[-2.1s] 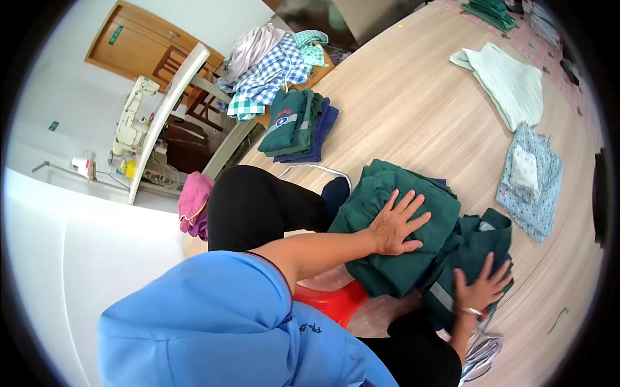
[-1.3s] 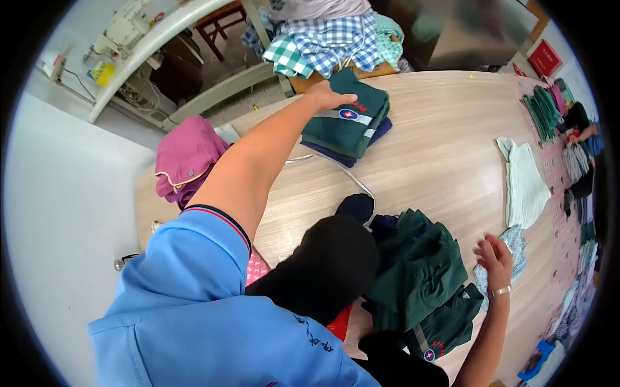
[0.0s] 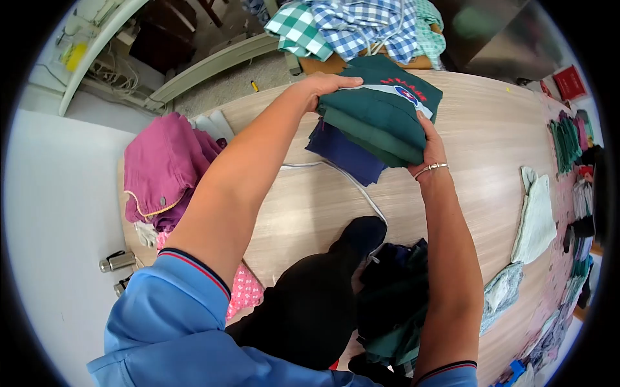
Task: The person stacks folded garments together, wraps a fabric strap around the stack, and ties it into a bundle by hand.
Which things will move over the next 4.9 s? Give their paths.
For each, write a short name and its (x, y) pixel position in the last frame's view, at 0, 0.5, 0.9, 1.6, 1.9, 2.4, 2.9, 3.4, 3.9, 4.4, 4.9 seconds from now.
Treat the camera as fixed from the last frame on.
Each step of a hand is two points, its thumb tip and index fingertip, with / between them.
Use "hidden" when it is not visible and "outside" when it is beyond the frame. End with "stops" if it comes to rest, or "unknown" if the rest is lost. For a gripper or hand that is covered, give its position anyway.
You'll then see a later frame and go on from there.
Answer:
stack of folded green tops with grey stripe: (383, 108) (502, 269) (476, 379) (442, 341) (437, 354) stops
stack of folded navy tops: (347, 155) (347, 155) (347, 155) (347, 155) (347, 155) (368, 132) (383, 139) (396, 143) (448, 167) (498, 383) (433, 336)
left hand: (361, 74)/(354, 85) (528, 281)/(523, 231) outside/(481, 379) (421, 369)/(423, 350) (507, 204)/(501, 179) (348, 120)/(331, 123) (361, 135)/(350, 131) (388, 143)/(385, 143) (426, 153)/(432, 156) outside/(495, 384) (435, 357)/(439, 335)
right hand: (420, 107)/(407, 107) (535, 322)/(528, 300) outside (438, 371)/(460, 369) (434, 365)/(455, 362) (436, 364)/(457, 357) (428, 362)/(451, 358) (437, 363)/(460, 356) (438, 363)/(460, 358) outside/(473, 378) (438, 374)/(435, 364)

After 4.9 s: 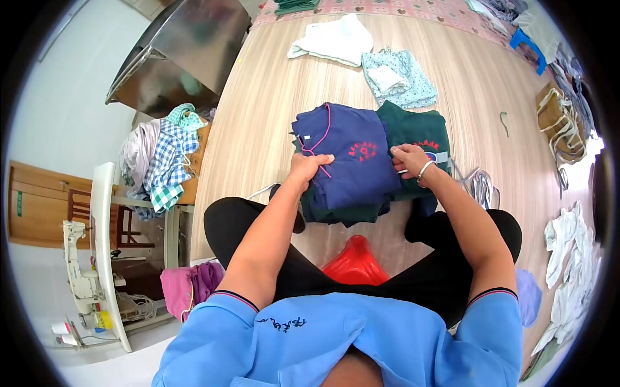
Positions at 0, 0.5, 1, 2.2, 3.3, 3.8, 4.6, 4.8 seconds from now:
folded navy top with red logo: hidden hidden (411, 130) (416, 149) (416, 149) (416, 149) (399, 145) (413, 149)
grey and white fabric strap: (262, 191) (262, 191) (262, 191) (262, 191) (445, 174) (452, 181) (256, 186) (256, 186)
left hand: (332, 155)/(323, 152) (315, 136)/(310, 150) (352, 138)/(334, 117) (344, 160)/(330, 135) (346, 157)/(329, 133) (344, 158)/(329, 134) (346, 152)/(331, 129) (319, 133)/(312, 127)
right hand: (388, 147)/(390, 150) (376, 147)/(382, 152) (434, 155)/(442, 150) (458, 130)/(459, 130) (463, 165)/(463, 167) (476, 174)/(476, 174) (422, 140)/(431, 141) (409, 141)/(417, 136)

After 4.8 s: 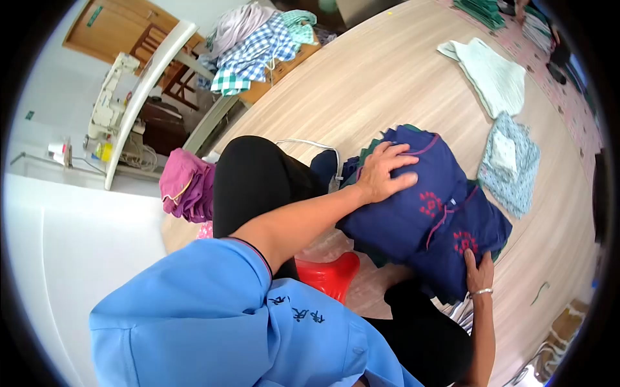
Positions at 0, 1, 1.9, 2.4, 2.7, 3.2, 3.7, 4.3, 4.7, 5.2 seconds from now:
folded navy top with red logo: (465, 240) (465, 240) (465, 240) (465, 240) (465, 240) (465, 240) (469, 261) (468, 256) (459, 272) (459, 272)
grey and white fabric strap: (312, 143) (307, 135) (366, 168) (526, 293) (508, 290) (511, 265) (422, 162) (406, 154) (409, 156) (397, 151)
left hand: (410, 165)/(410, 150) (342, 145)/(324, 147) (343, 78)/(346, 100) (505, 270)/(492, 274) (495, 280)/(483, 280) (495, 247)/(482, 251) (419, 168)/(399, 154) (414, 165)/(394, 154) (420, 165)/(399, 153) (416, 165)/(395, 152)
right hand: (470, 251)/(479, 250) (467, 256)/(478, 263) (472, 258)/(480, 268) (478, 273)/(475, 276) (486, 291)/(485, 291) (499, 305)/(502, 306) (469, 280)/(473, 289) (472, 265)/(475, 273) (416, 261)/(414, 269) (420, 251)/(412, 257)

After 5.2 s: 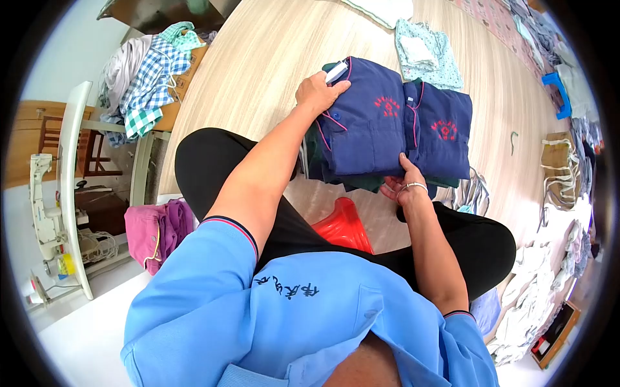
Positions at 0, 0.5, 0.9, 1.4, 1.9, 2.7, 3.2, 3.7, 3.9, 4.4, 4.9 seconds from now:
stack of folded navy tops: (358, 131) (358, 131) (358, 131) (358, 131) (359, 125) (374, 129) (361, 120) stops
folded navy top with red logo: (366, 116) (374, 114) (374, 82) (433, 136) (431, 133) (440, 134) (433, 136) stops
grey and white fabric strap: (335, 73) (347, 67) (320, 55) (350, 70) (322, 98) (320, 106) (312, 51) (429, 101) (401, 112) (349, 84) (428, 151)
left hand: (352, 83)/(327, 85) (349, 78)/(330, 83) (323, 62)/(316, 70) (362, 91)/(328, 77) (346, 117)/(315, 94) (349, 103)/(315, 92) outside/(404, 9) (469, 111)/(460, 124) (459, 117)/(451, 126) (473, 100)/(464, 112) (478, 147)/(468, 150)
right hand: (397, 150)/(393, 162) (400, 146)/(385, 152) (413, 68)/(409, 72) (421, 170)/(414, 181) (438, 130)/(463, 119) (436, 127)/(456, 108) (362, 144)/(374, 110) (482, 156)/(480, 164) (458, 164)/(451, 168) (478, 153)/(475, 154) (475, 145)/(466, 148)

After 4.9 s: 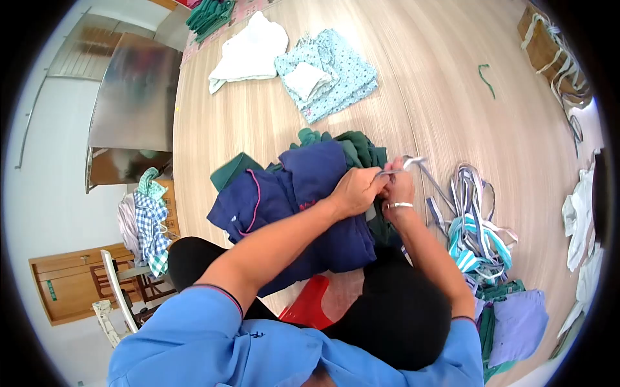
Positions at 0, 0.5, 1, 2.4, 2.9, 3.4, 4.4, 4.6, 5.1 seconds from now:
stack of folded navy tops: (262, 213) (262, 213) (262, 213) (268, 232) stops
folded navy top with red logo: (329, 198) (329, 198) (329, 198) (317, 214) (327, 198) stops
grey and white fabric strap: (392, 171) (315, 218) (430, 139) (218, 221) stops
left hand: (388, 175)/(380, 186) (389, 189)/(390, 185) (388, 181)/(391, 166) (252, 265)/(236, 247) (221, 230)/(235, 238) (241, 220)/(257, 224) (243, 231)/(240, 235) (238, 224)/(235, 233) (208, 224)/(215, 225)
right hand: (405, 156)/(392, 171) (417, 147)/(407, 172) (369, 156)/(365, 165) (311, 248)/(296, 225) (298, 178)/(325, 140) (323, 169)/(346, 136) (317, 176)/(348, 141) stops

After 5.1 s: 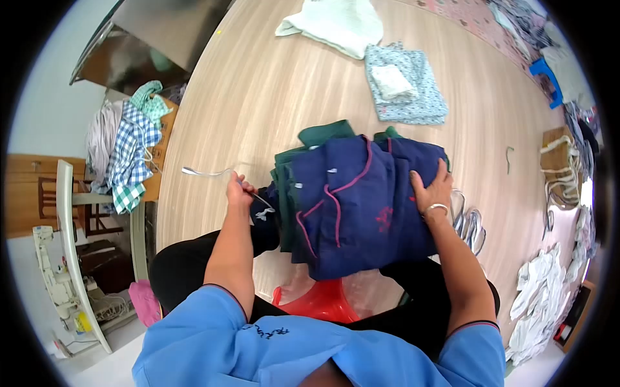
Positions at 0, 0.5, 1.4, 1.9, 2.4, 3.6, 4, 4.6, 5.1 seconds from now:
grey and white fabric strap: (237, 177) (267, 174) (331, 167) (335, 163) (435, 185) (447, 218) stops
left hand: (230, 172)/(239, 176) (328, 211)/(323, 236) (362, 190)/(352, 206) (366, 177)/(358, 198) (460, 201)/(449, 212) (441, 211)/(446, 212) (442, 209)/(446, 207) (444, 210)/(446, 208) (445, 212)/(442, 210)
right hand: (406, 172)/(435, 158) (410, 179)/(441, 163) (436, 189)/(432, 200) (444, 190)/(441, 188) (460, 185)/(452, 199) (447, 215)/(446, 203) (439, 204)/(443, 205) (438, 207)/(439, 209) (447, 193)/(442, 198)

